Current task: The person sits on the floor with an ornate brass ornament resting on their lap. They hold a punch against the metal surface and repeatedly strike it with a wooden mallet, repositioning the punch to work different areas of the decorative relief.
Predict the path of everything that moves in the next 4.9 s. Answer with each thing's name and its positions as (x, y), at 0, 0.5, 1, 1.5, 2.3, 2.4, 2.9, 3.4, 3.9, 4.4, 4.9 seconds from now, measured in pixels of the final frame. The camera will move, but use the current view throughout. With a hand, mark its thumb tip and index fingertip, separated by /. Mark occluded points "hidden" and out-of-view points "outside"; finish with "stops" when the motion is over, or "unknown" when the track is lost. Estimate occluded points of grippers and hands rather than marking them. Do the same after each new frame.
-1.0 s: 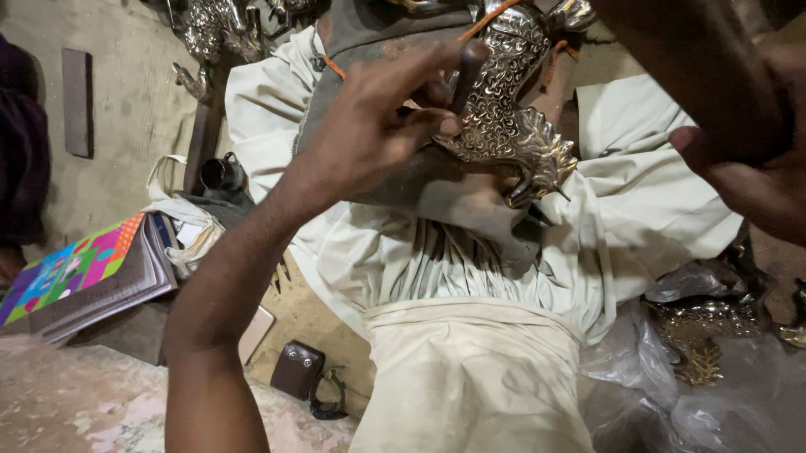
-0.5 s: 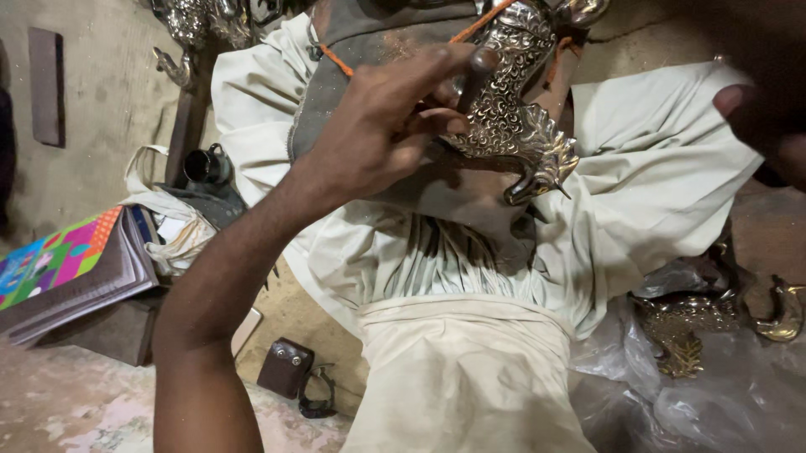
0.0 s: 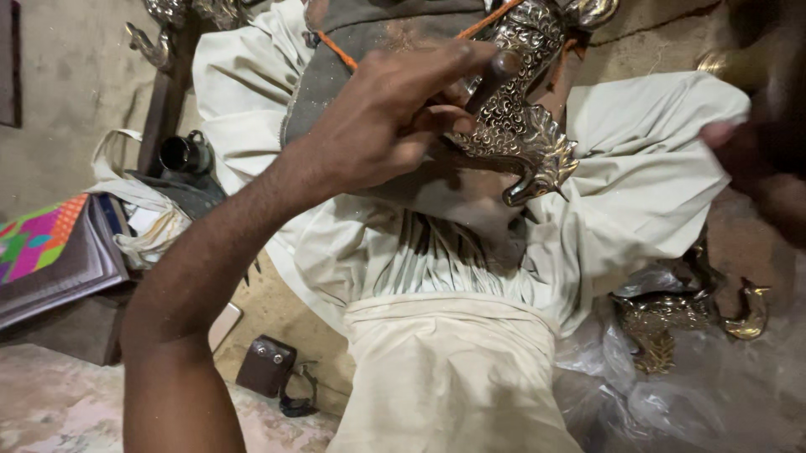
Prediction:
dark metal punch: (486, 87) (490, 91) (491, 94) (502, 88) (516, 98) (514, 97) (494, 85) (480, 95) (490, 101) (492, 104) (502, 107)
wooden mallet stick: (778, 76) (773, 95) (665, 85) (699, 91) (733, 120) (775, 178) (716, 161) (800, 216) (720, 191) (714, 189) outside
left hand: (454, 118)/(489, 57) (456, 120)/(494, 60) (446, 109)/(494, 67) (444, 95)/(519, 65) (484, 92)/(526, 83) (484, 95)/(505, 92) (459, 97)/(488, 83) (446, 101)/(471, 65) (462, 99)/(477, 77) (459, 95)/(483, 78) (462, 97)/(499, 88)
right hand: (695, 143)/(694, 92) (681, 158)/(697, 83) (681, 173)/(710, 102) (677, 182)/(723, 115) (665, 192)/(746, 149) (661, 192)/(745, 151) (642, 211)/(715, 169) (680, 212)/(750, 172) (682, 235)/(746, 205) (714, 220)/(753, 184) (669, 224)/(697, 213)

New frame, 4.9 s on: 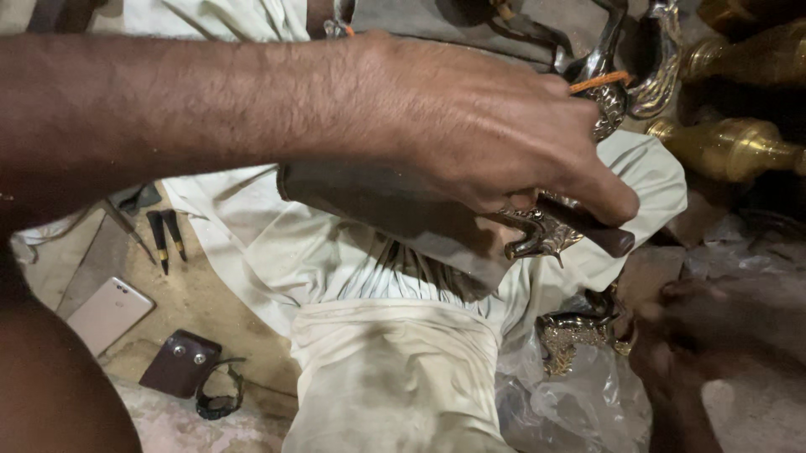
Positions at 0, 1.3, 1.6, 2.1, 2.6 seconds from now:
dark metal punch: (582, 221) (715, 150) (795, 97) (738, 118) (735, 138)
wooden mallet stick: (743, 330) (616, 240) (603, 237) (640, 203) (673, 180)
left hand: (540, 195)/(581, 199) (680, 229)/(707, 135) (744, 194)/(765, 90) (697, 153)/(763, 96) (696, 148)/(785, 115)
right hand: (627, 294)/(651, 292) (566, 271)/(591, 258) (562, 269)/(584, 250) (588, 247)/(619, 223) (629, 238)/(674, 205)

